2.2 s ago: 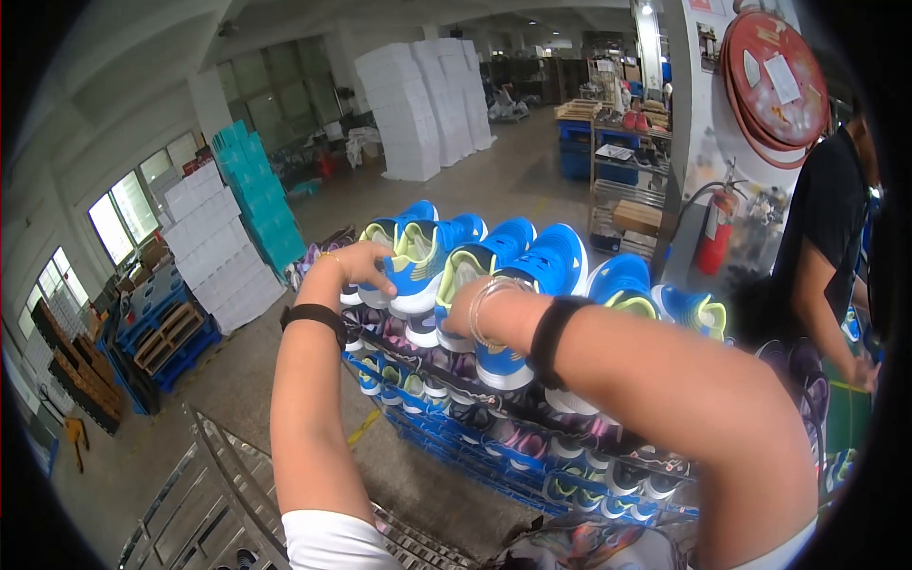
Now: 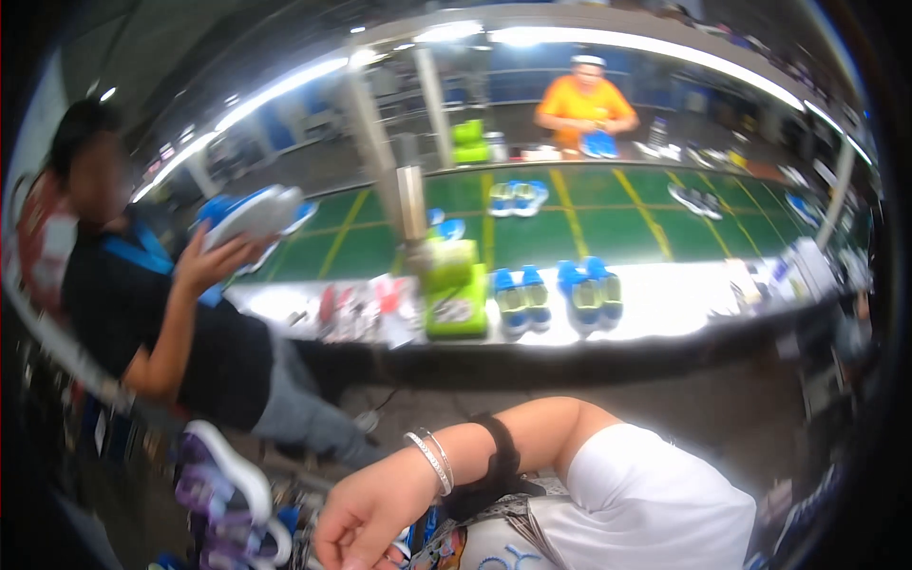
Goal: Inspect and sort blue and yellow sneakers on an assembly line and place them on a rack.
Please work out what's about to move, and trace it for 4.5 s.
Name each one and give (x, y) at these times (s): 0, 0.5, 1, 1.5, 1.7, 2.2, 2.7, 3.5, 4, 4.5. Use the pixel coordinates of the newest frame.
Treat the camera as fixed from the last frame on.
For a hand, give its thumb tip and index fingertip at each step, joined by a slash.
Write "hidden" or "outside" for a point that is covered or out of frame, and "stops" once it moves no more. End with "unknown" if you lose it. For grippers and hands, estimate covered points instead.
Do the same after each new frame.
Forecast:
pair of blue sneakers: (590, 292) (590, 292) (590, 292) (590, 292) (590, 292) (585, 299) (512, 282) (514, 265) stops
blue sneaker with yellow lining: (502, 198) (502, 198) (502, 198) (514, 197) (517, 198) (634, 263) (618, 295) (608, 300) (622, 301) (624, 295)
blue sneaker with yellow lining: (530, 198) (530, 198) (530, 198) (538, 200) (539, 198) (661, 261) (645, 289) (638, 306) (654, 309) (657, 303)
left hand: outside (463, 387)/(467, 386) (552, 332)/(548, 329) (585, 308)/(579, 304) (601, 311)/(593, 310) (617, 326)/(605, 318) (517, 297)/(507, 288) (612, 324)/(594, 310) (617, 318)/(616, 316) (618, 307)/(621, 306)
right hand: outside (562, 376)/(564, 383) (600, 257)/(599, 254) (512, 217)/(511, 200) (521, 212)/(528, 210) (658, 289)/(662, 279) (647, 332)/(645, 318) (653, 317)/(653, 299) (666, 316)/(657, 311) (666, 306)/(657, 306)

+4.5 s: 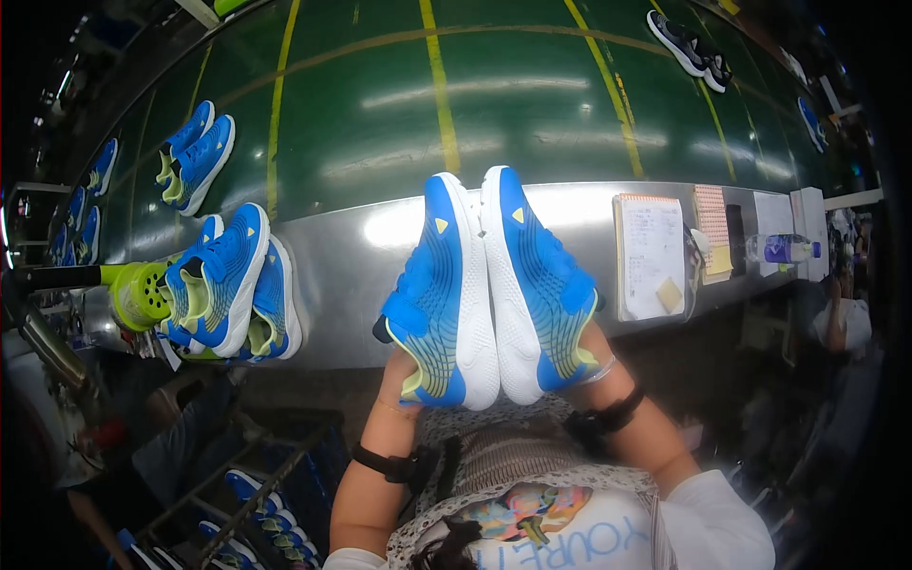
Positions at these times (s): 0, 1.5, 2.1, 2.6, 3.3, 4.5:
blue sneaker with yellow lining: (445, 294) (442, 269) (446, 227) (446, 227) (446, 227) (404, 267)
blue sneaker with yellow lining: (533, 285) (533, 265) (517, 357) (543, 362) (570, 357) (482, 350)
left hand: (428, 323)/(443, 304) (443, 338)/(409, 287) (469, 263)/(460, 244) (517, 281)/(501, 258) (553, 296)/(541, 266) (402, 285)/(364, 263)
right hand: (545, 309)/(531, 294) (545, 338)/(560, 288) (647, 298)/(653, 272) (712, 252)/(714, 251) (723, 245)/(723, 246) (551, 353)/(497, 316)

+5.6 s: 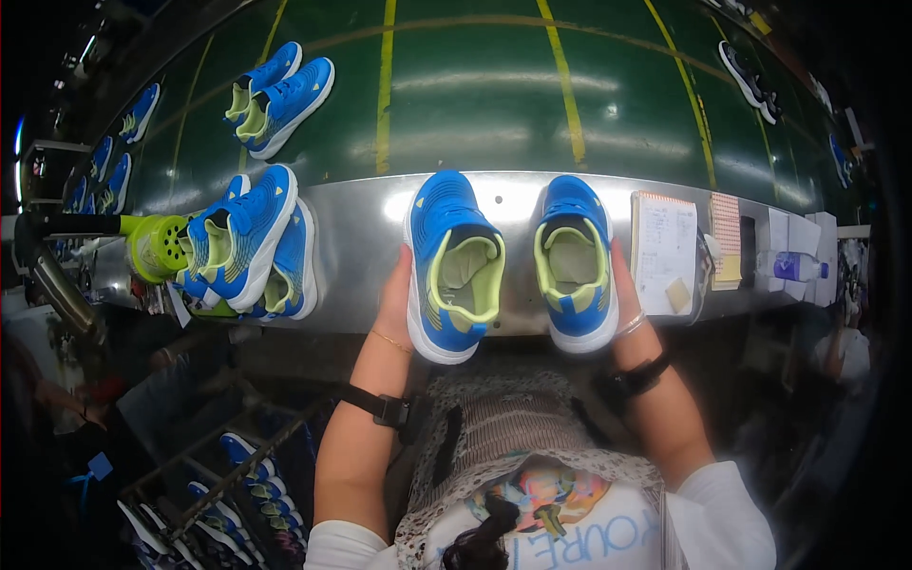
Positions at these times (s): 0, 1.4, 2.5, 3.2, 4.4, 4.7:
blue sneaker with yellow lining: (452, 266) (459, 310) (334, 306) (329, 283) (415, 271) (415, 281)
blue sneaker with yellow lining: (576, 264) (564, 293) (589, 258) stops
blue sneaker with yellow lining: (264, 80) (264, 80) (273, 73) (380, 161) stops
blue sneaker with yellow lining: (286, 107) (286, 107) (330, 100) (468, 232) (536, 287) (536, 291)
left hand: (407, 244)/(450, 238) (381, 307)/(450, 278) (297, 296)/(366, 308) (329, 280)/(354, 276) (342, 264)/(444, 256) (339, 265)/(432, 246)
right hand: (610, 239)/(567, 234) (602, 295)/(531, 276) (262, 129)/(278, 114) (485, 294)/(504, 259) (595, 322)/(516, 282) (597, 329)/(526, 279)

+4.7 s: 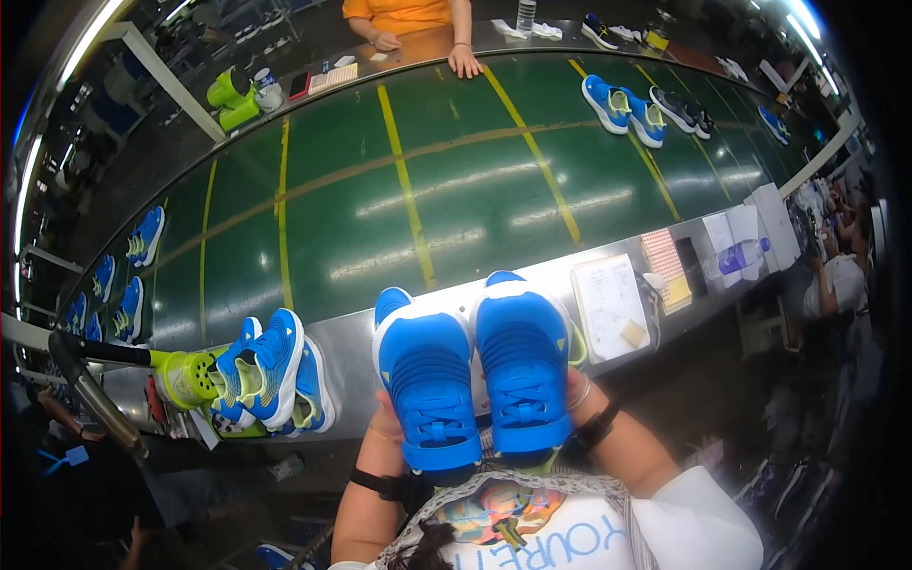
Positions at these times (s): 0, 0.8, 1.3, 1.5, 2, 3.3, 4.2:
blue sneaker with yellow lining: (429, 388) (425, 379) (418, 351) (412, 349) (417, 349) (415, 347) (438, 335)
blue sneaker with yellow lining: (523, 373) (522, 365) (521, 333) (523, 324) (520, 330) (516, 330) (515, 316)
left hand: (370, 386)/(436, 359) (371, 395)/(411, 361) (379, 350)/(401, 337) (375, 336)/(395, 324) (385, 336)/(406, 324) (377, 329)/(403, 320) (386, 318)/(425, 303)
right hand: (575, 389)/(514, 366) (570, 382)/(520, 345) (545, 333)/(530, 301) (544, 318)/(532, 293) (539, 320)/(524, 296) (540, 306)/(515, 298) (547, 291)/(504, 287)

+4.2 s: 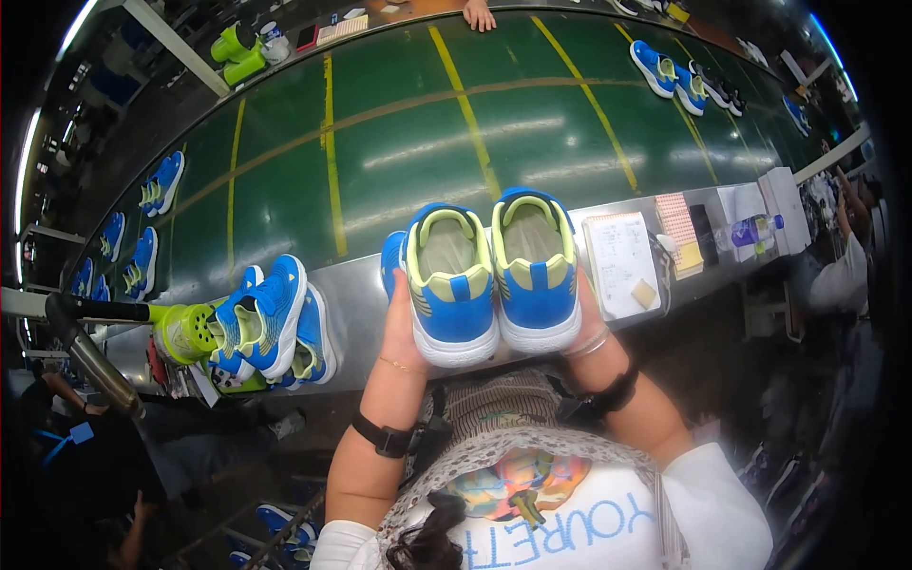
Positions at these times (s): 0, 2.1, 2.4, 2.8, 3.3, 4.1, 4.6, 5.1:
blue sneaker with yellow lining: (452, 285) (463, 352) (483, 383) (501, 373) (513, 357) (512, 342) (479, 327) (498, 311)
blue sneaker with yellow lining: (536, 271) (410, 316) stops
left hand: (395, 264)/(439, 249) (434, 302)/(499, 314) (463, 332)/(519, 349) (463, 358)/(481, 343) (469, 416)/(474, 372) (442, 356)/(476, 345) (411, 343)/(448, 333) (433, 326)/(465, 319)
right hand: (573, 245)/(526, 237) (486, 421)/(437, 424) (491, 450)/(471, 443) (500, 442)/(491, 439) (512, 448)/(498, 444) (511, 415)/(500, 406) (664, 261)/(670, 257) (670, 242)/(672, 242)

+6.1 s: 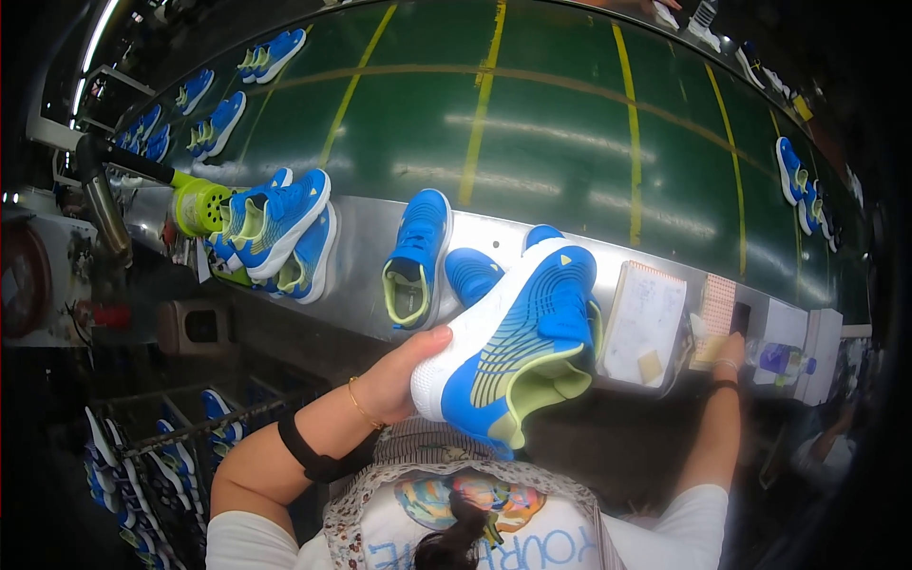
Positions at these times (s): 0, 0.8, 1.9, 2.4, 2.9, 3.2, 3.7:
blue sneaker with yellow lining: (510, 346) (532, 395) (420, 299) (704, 352) (638, 354) (543, 279) (532, 280)
blue sneaker with yellow lining: (549, 239) (549, 239) (549, 239) (549, 239) (505, 321) (419, 295) (290, 394)
blue sneaker with yellow lining: (416, 258) (416, 258) hidden (450, 262) (454, 276) (371, 262) (307, 363)
blue sneaker with yellow lining: (473, 275) (473, 275) (489, 272) (600, 319) (687, 359) (606, 280) (588, 269)
small red sticker: hidden hidden (416, 356) (706, 378) (624, 389) hidden hidden
left hand: (452, 327)/(488, 330) (515, 376)/(539, 361) (375, 345)/(411, 313) (482, 333)/(506, 298) (490, 376)/(484, 344) (406, 373)/(404, 335) (372, 407)/(359, 374)
right hand: (733, 336)/(732, 339) (570, 443)/(558, 427) (474, 397)/(478, 336) (692, 437)/(702, 400) (612, 440)/(640, 416) (547, 358)/(563, 341) (551, 343)/(548, 302)

